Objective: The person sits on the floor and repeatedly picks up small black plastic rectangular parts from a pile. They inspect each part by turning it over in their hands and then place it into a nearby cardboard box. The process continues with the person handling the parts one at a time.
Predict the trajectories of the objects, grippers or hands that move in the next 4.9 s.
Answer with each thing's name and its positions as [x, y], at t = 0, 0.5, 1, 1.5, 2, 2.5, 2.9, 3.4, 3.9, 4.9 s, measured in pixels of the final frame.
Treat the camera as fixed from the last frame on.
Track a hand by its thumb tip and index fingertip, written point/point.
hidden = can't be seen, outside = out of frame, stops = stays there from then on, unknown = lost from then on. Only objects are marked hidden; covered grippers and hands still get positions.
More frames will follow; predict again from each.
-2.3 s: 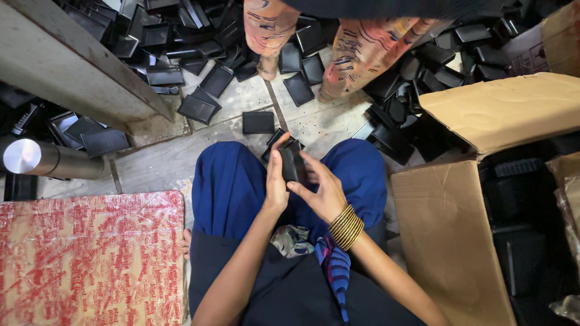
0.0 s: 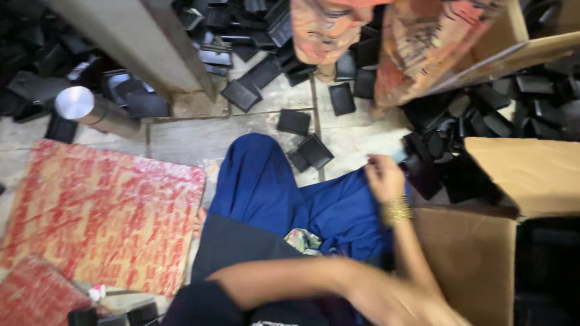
black plastic case half: hidden hidden [289, 87] [329, 165] [314, 176] [292, 163] [296, 165] [308, 169] [311, 169] [322, 176]
black plastic case half: [314, 151] [314, 151] [314, 151] [314, 151] [323, 158] [331, 164] [320, 166] [331, 163] [378, 208] [329, 175]
black plastic case half: hidden hidden [308, 93] [301, 103] stops
black plastic case half: hidden hidden hidden hidden [317, 150] [316, 146] [320, 128] stops
left hand: outside [303, 87]/[296, 49] [301, 121]/[303, 111] [319, 175]/[324, 163] [319, 167]/[301, 145] [272, 145]/[297, 136] [278, 144]/[307, 139] [308, 155]/[310, 138] [297, 154]/[317, 148] [316, 165]/[329, 150]
right hand: [368, 164]/[370, 155] [350, 158]/[352, 160] [348, 158]/[352, 160] [333, 182]/[342, 163] [325, 203]/[330, 178] [332, 179]/[340, 161] [317, 174]/[321, 166] [336, 174]/[319, 163] [404, 209]/[419, 210] [319, 197]/[341, 162]

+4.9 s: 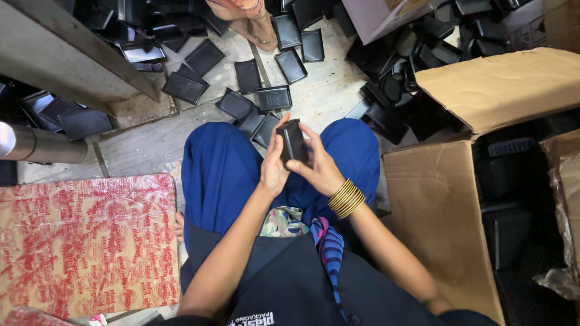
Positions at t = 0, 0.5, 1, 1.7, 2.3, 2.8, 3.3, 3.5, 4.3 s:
black plastic case half: [287, 144] [277, 164] outside hidden hidden hidden hidden hidden hidden
black plastic case half: [295, 142] [282, 163] outside hidden hidden hidden hidden hidden hidden
black plastic case half: [275, 98] [275, 98] [275, 98] [279, 101] [246, 140] [270, 138] [277, 140] [281, 139] [282, 156]
black plastic case half: [266, 130] [266, 130] [266, 130] [266, 130] [270, 143] [349, 148] [287, 139] [289, 139] [285, 155]
left hand: [278, 135]/[288, 117] [249, 131]/[260, 147] [225, 129]/[239, 123] [253, 122]/[238, 118] [236, 125]/[210, 113] [252, 124]/[266, 110] [265, 128]/[277, 115] [268, 129]/[280, 115] [253, 125]/[262, 134]
right hand: [289, 165]/[302, 126] [278, 177]/[281, 158] outside [284, 104]/[285, 106] [276, 149]/[275, 141] [346, 165]/[360, 134] [277, 157]/[292, 118] [278, 160]/[294, 121] [292, 164]/[291, 151]

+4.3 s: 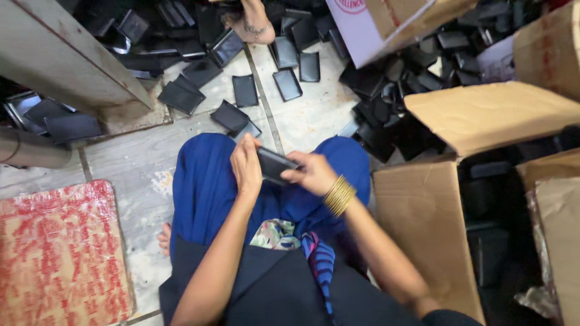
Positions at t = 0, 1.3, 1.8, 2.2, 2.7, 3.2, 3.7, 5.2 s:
black plastic case half: hidden hidden [279, 166] [248, 144] [248, 144] [250, 145] [257, 144] hidden
black plastic case half: hidden hidden [301, 132] [301, 132] [292, 130] [304, 137] [266, 139] hidden
black plastic case half: hidden [312, 67] [277, 144] [278, 120] stops
left hand: [246, 134]/[254, 144] [248, 137]/[256, 141] [265, 138]/[281, 132] [243, 129]/[243, 120] [225, 130]/[244, 122] [229, 128]/[249, 121] [241, 128]/[253, 119] [215, 105]/[205, 93]
right hand: [283, 175]/[282, 162] [327, 69]/[319, 42] [289, 148]/[287, 129] [310, 119]/[312, 112] [289, 142]/[296, 130] [297, 129]/[319, 114] [261, 148]/[272, 119] [385, 25]/outside

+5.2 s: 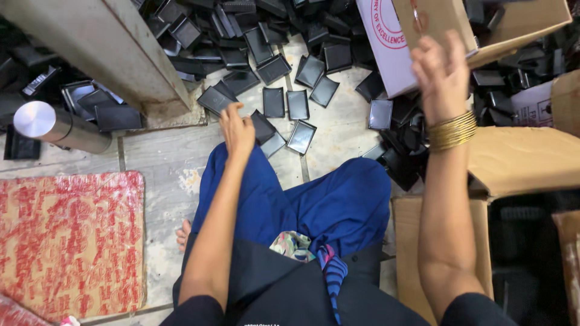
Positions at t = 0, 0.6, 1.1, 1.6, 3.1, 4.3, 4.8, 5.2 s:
black plastic case half: [302, 137] [302, 137] [302, 137] [306, 139] [321, 181] [304, 201] hidden hidden
black plastic case half: [274, 70] [282, 81] [239, 183] [243, 172] [299, 180] [296, 202] hidden hidden
left hand: [248, 114]/[240, 102] [277, 91]/[280, 82] [227, 178]/[227, 164] [249, 180]/[233, 155] [289, 169]/[299, 154] [286, 165]/[281, 179] [237, 111]/[228, 80] [235, 114]/[225, 98]
right hand: [426, 61]/[440, 36] [339, 158]/[337, 156] [330, 161]/[330, 155] [286, 133]/[285, 131] [310, 191]/[329, 157] [299, 210]/[303, 196] [349, 146]/[349, 135] [310, 172]/[308, 164]

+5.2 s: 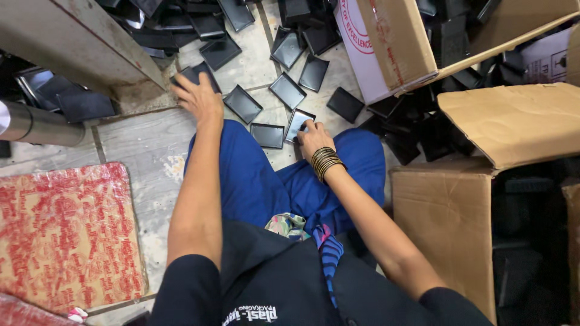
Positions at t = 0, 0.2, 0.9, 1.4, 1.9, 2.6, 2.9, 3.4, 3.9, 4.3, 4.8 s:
black plastic case half: [299, 126] [297, 128] [364, 184] [356, 171] [355, 175] [317, 162] [315, 164] [321, 162] [313, 166] [305, 170] hidden
black plastic case half: [190, 80] [187, 81] [206, 84] [202, 100] stops
left hand: [217, 90]/[204, 72] [219, 92]/[200, 73] [210, 96]/[179, 73] [344, 210]/[342, 161] [319, 163]/[321, 148] [298, 151]/[315, 137] [302, 158]/[314, 141] [302, 157]/[314, 141] [292, 154]/[309, 139] [298, 149]/[287, 156] outside
right hand: [302, 147]/[301, 140] [303, 141]/[305, 136] [365, 205]/[368, 197] [340, 184]/[363, 169] [341, 191]/[363, 172] [311, 187]/[328, 143] [307, 190]/[325, 145] [309, 186]/[331, 143] [303, 190]/[318, 145] [309, 187]/[314, 167] [378, 101]/[396, 62]

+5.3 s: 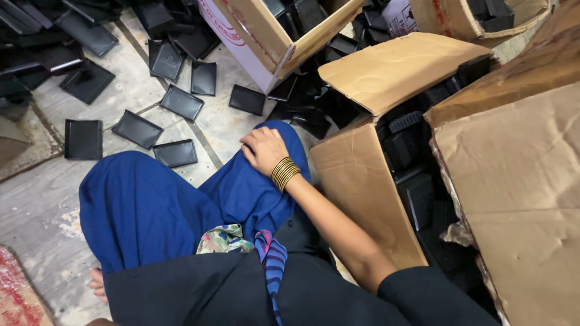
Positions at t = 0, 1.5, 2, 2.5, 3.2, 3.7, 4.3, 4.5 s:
black plastic case half: hidden hidden hidden hidden [222, 148] [229, 122] [229, 133] [211, 146]
black plastic case half: hidden hidden hidden hidden [179, 100] [180, 99] [203, 142] [202, 151]
left hand: [86, 277]/[68, 277] [325, 246]/[322, 240] unknown
right hand: [244, 149]/[244, 144] [249, 136]/[258, 136] [243, 129]/[252, 133] [240, 131]/[249, 135] [230, 150]/[220, 125] [229, 140]/[235, 106] [237, 157]/[242, 117] [214, 168]/[216, 125]

